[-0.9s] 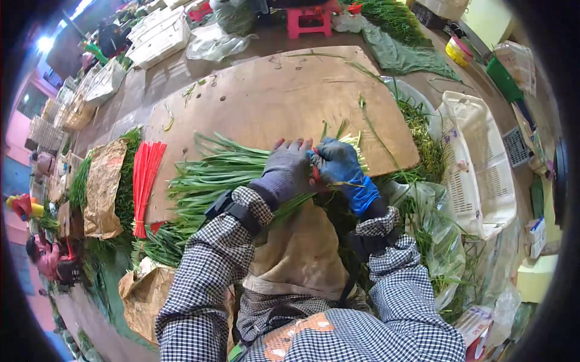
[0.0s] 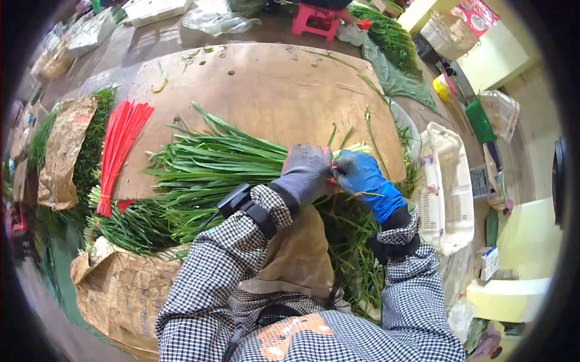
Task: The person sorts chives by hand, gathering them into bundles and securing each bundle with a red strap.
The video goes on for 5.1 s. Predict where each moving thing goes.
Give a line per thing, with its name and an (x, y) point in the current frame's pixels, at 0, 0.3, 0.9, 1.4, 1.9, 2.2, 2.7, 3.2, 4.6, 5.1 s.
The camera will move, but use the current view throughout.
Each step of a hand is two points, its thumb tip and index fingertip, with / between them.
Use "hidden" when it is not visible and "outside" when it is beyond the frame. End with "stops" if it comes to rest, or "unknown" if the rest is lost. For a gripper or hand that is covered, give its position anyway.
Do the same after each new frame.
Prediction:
chive bundle tied with a red strap: (258, 167) (260, 158) outside (407, 172) (363, 241) (292, 346) (128, 338) (83, 297) (156, 239) (156, 239)
left hand: (335, 188)/(323, 157) (343, 162)/(324, 123) (134, 297)/(199, 258) (86, 276)/(98, 241) (344, 338)/(83, 288) outside (120, 344)/(92, 304) (93, 276)/(74, 258) (230, 264)/(227, 243) (243, 247)/(236, 240)
right hand: (335, 175)/(338, 170) (342, 131)/(350, 135) outside (441, 122)/(446, 125) (514, 146)/(503, 83) (430, 177)/(416, 121) (385, 174)/(370, 162) (351, 184)/(348, 181) (341, 200)/(342, 200) (367, 212)/(366, 212)

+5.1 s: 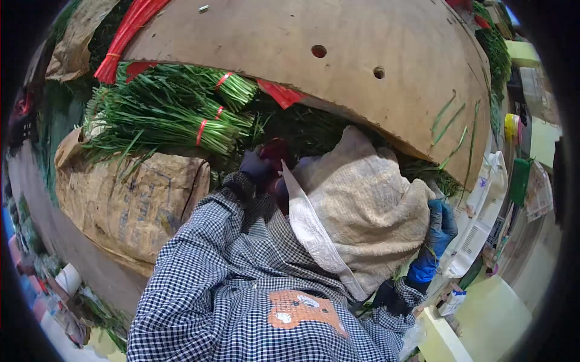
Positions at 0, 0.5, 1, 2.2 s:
loose red strap: (269, 149) (278, 154) (301, 169) (277, 150)
left hand: (269, 158)/(263, 147) (264, 144)/(259, 142) (307, 152)/(312, 131) (255, 119)/(267, 109)
right hand: (434, 205)/(432, 204) (429, 212)/(428, 211) (430, 214)/(430, 210) (364, 210)/(373, 190)

